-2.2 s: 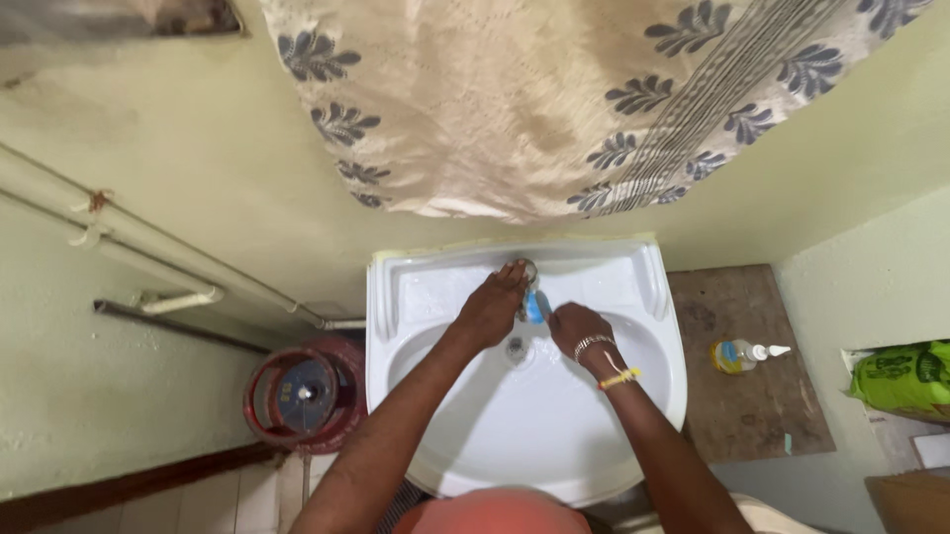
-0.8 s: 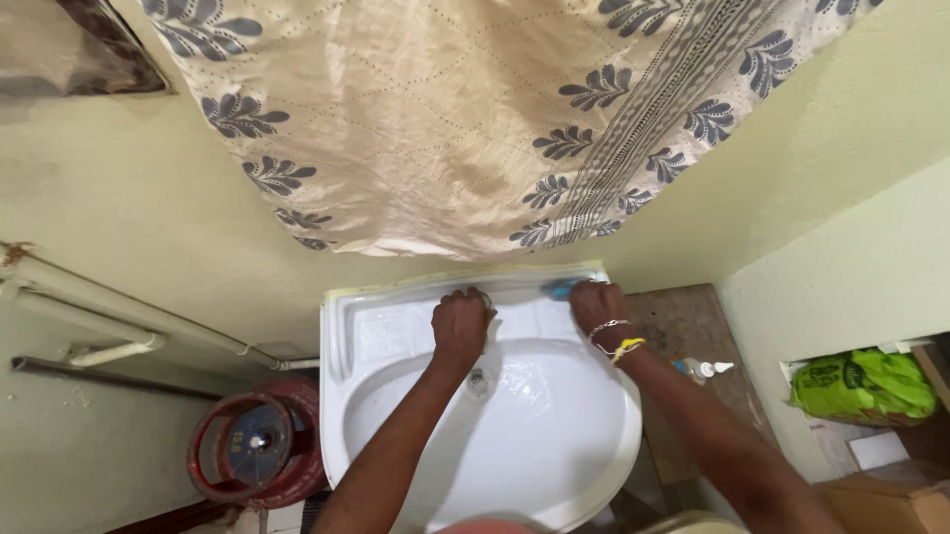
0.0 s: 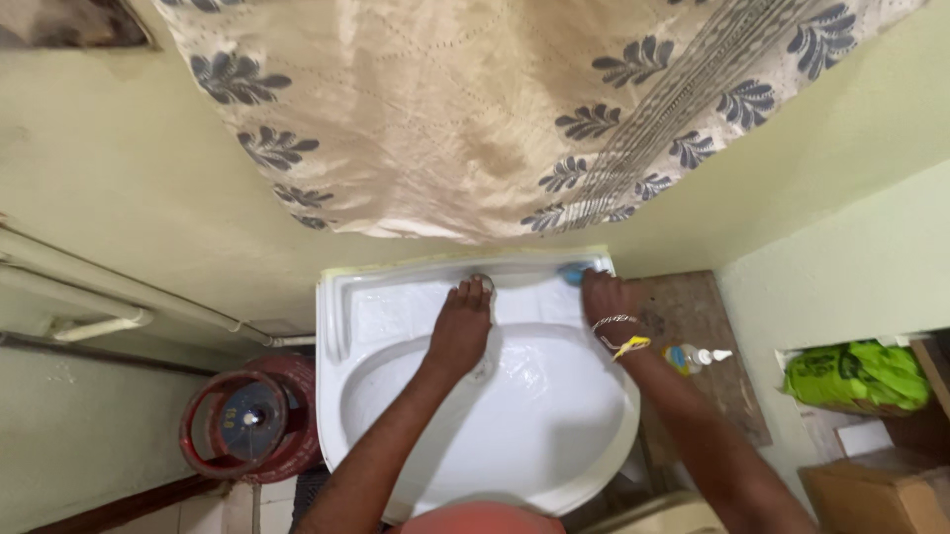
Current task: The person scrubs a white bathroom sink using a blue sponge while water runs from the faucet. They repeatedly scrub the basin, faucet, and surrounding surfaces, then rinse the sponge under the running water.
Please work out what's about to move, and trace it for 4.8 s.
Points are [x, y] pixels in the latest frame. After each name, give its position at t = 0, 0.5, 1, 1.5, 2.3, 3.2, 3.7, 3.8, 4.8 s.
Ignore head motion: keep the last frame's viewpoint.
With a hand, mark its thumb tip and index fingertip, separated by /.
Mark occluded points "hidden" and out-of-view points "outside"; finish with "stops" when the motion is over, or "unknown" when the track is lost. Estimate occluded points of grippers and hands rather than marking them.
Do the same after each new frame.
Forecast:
blue scrubbing brush with handle: [574, 274] [589, 316] [592, 316] [545, 328] [498, 320] [495, 307] [494, 329] stops
right hand: [591, 290]/[590, 282] [594, 327]/[594, 339] [597, 326]/[598, 335] [555, 350]/[559, 354] [506, 328]/[519, 345] [504, 321]/[514, 330] [507, 336]/[521, 351] [504, 329]/[517, 344] [508, 339]/[515, 347]

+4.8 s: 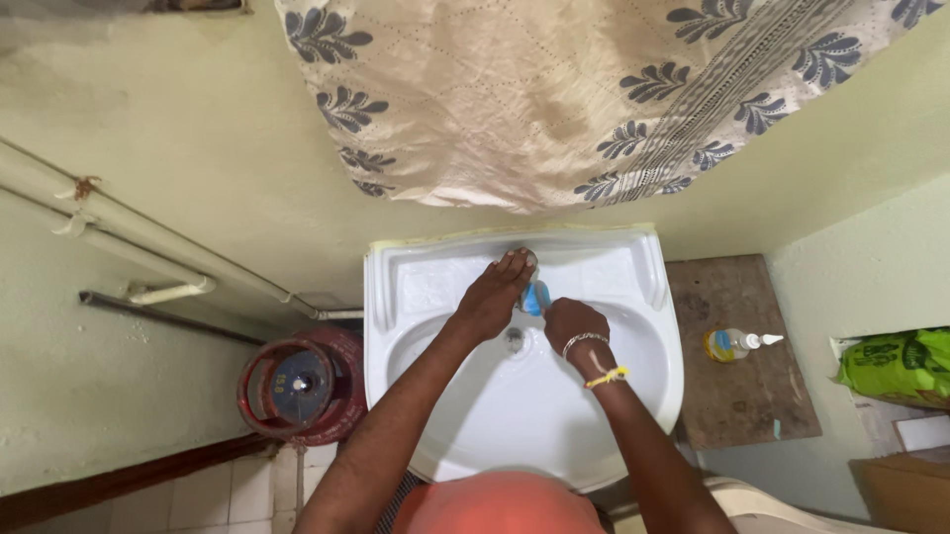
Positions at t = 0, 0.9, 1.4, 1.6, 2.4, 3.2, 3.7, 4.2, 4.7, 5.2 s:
blue scrubbing brush with handle: [536, 298] [475, 303] [498, 282] [514, 304] [497, 282] [516, 305] [520, 317] [502, 300] [499, 291] [477, 273]
left hand: [503, 292]/[529, 262] [495, 331]/[502, 346] [496, 298]/[490, 309] [505, 314]/[498, 325] [491, 309]/[493, 309] [491, 329]/[492, 324] [498, 335]/[499, 330] [499, 316]/[493, 333] [495, 308]/[490, 318] [461, 293]/[459, 287]
right hand: [547, 312]/[554, 321] [520, 347]/[522, 304] [551, 293]/[519, 260] stops

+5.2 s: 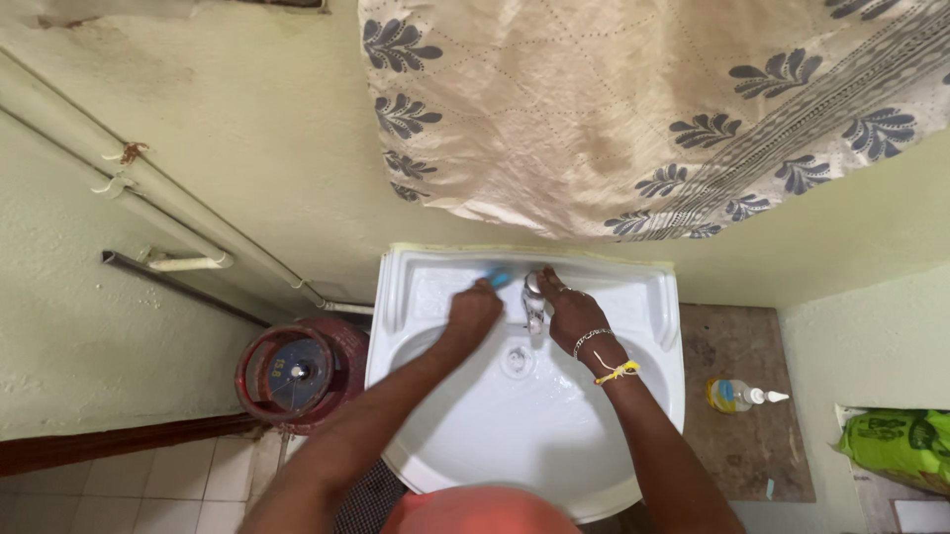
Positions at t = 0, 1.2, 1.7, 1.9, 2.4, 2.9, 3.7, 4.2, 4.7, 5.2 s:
blue scrubbing brush with handle: [497, 280] [478, 291] [456, 284] [425, 301] [476, 293] [452, 297] [621, 359] [565, 338] [565, 345] hidden
left hand: [479, 297]/[477, 291] [469, 312]/[469, 319] [453, 308]/[448, 313] [425, 325]/[425, 331] [466, 315]/[466, 318] [441, 323]/[444, 328] [521, 334]/[545, 304] [521, 303]/[551, 283] [524, 306]/[552, 290] [527, 304]/[551, 291]
right hand: [567, 316]/[539, 276] [567, 313]/[542, 269] [564, 315]/[542, 271] [563, 315]/[540, 270] [560, 313]/[538, 269] [562, 312]/[543, 266] [598, 355]/[592, 348] [551, 335]/[555, 351] [552, 339]/[556, 343] [404, 403]/[408, 412]

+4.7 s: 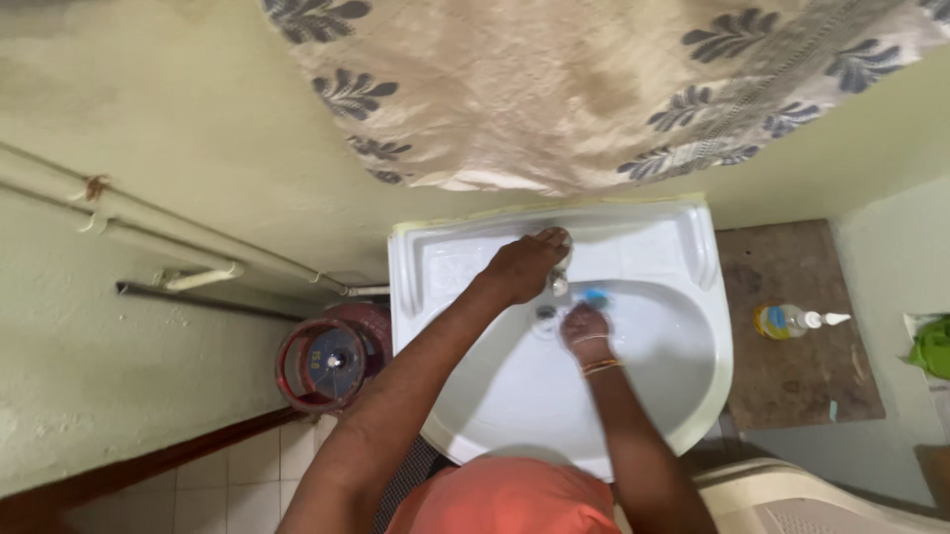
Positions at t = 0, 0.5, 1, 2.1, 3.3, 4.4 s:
blue scrubbing brush with handle: [592, 298] hidden hidden [535, 432] hidden [667, 292]
left hand: [538, 268]/[567, 246] [541, 265]/[566, 247] [539, 268]/[564, 245] [533, 267]/[564, 248] [531, 268]/[553, 236] [534, 260]/[561, 227]
right hand: [578, 294]/[582, 298] [435, 382]/[441, 390] [470, 369]/[468, 364] [535, 422]/[571, 436] [484, 378]/[481, 375] [667, 296]/[678, 306]

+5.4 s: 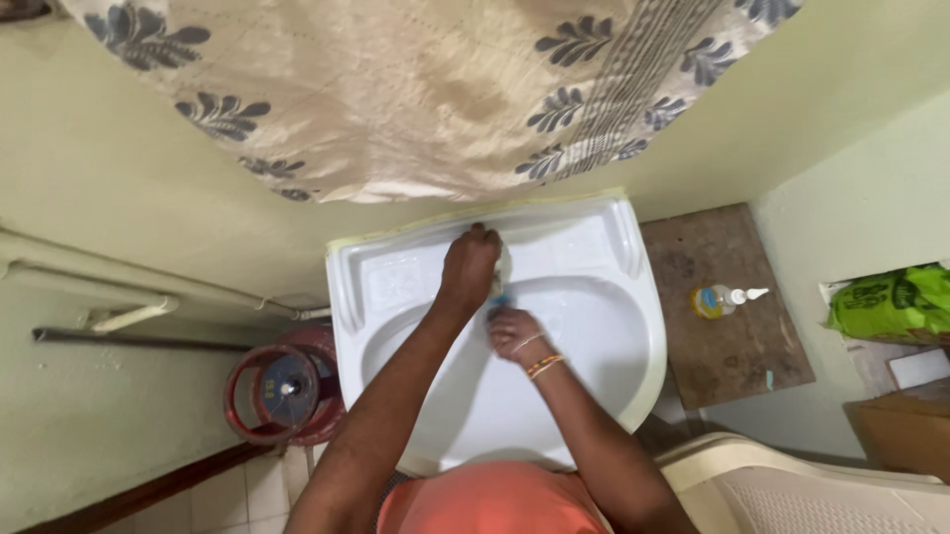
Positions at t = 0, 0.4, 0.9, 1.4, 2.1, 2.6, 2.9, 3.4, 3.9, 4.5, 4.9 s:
blue scrubbing brush with handle: [500, 301] [551, 285] [511, 255] [508, 263] [589, 213] [592, 211] [584, 237] [600, 264] [546, 246] [510, 267] [520, 288]
left hand: [487, 256]/[490, 252] [482, 269]/[492, 236] [473, 270]/[491, 238] [473, 271]/[493, 240] [473, 269]/[491, 234] [476, 271]/[492, 233] [473, 270]/[490, 234] [472, 271]/[492, 237] [466, 274]/[490, 240] [466, 269]/[493, 242] [468, 277]/[480, 243]
right hand: [500, 306]/[511, 311] [548, 298]/[544, 310] [519, 264]/[528, 276] [519, 275]/[530, 289] [592, 228]/[605, 217] [615, 214]/[615, 216] [590, 250]/[592, 258] [610, 283]/[612, 289] [564, 267]/[568, 270] [518, 278]/[531, 294] [538, 308]/[544, 309]

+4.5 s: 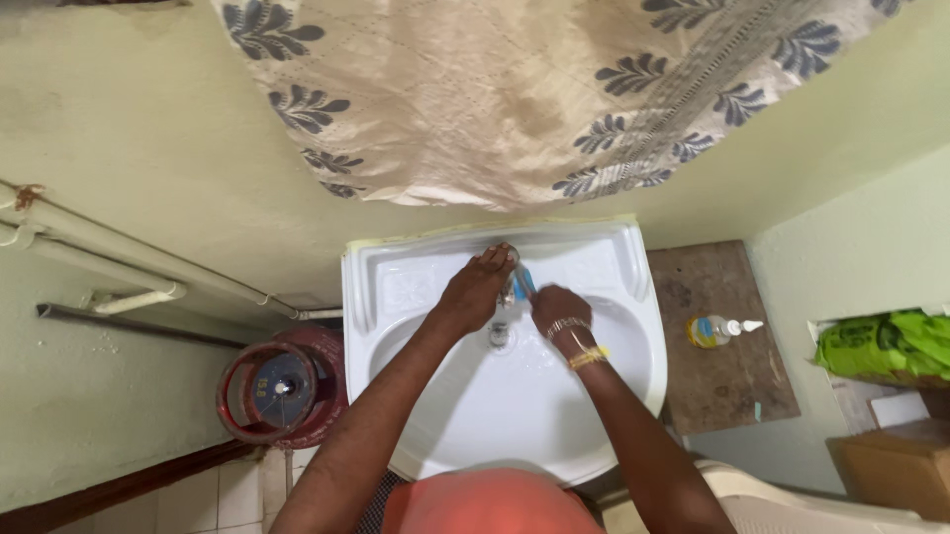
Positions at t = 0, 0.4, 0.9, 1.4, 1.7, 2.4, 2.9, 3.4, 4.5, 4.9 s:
blue scrubbing brush with handle: [522, 283] [533, 304] [465, 301] [473, 255] [452, 264] [493, 286] [444, 279] [474, 262] [412, 280] [472, 332]
left hand: [482, 283]/[509, 258] [485, 290]/[499, 258] [483, 328]/[489, 341] [445, 281]/[448, 276] [435, 293]/[436, 292] [483, 297]/[481, 316] [439, 304]/[443, 309] [462, 291]/[462, 293] [411, 311]/[415, 316] [456, 362]/[448, 354]
right hand: [531, 294]/[541, 311] [550, 324]/[554, 325] [490, 350]/[505, 319] [507, 295]/[513, 245] [521, 288]/[514, 243] [524, 292]/[505, 244] [517, 297]/[507, 246] [519, 297]/[506, 251] [518, 295]/[508, 248] [495, 354]/[488, 370]

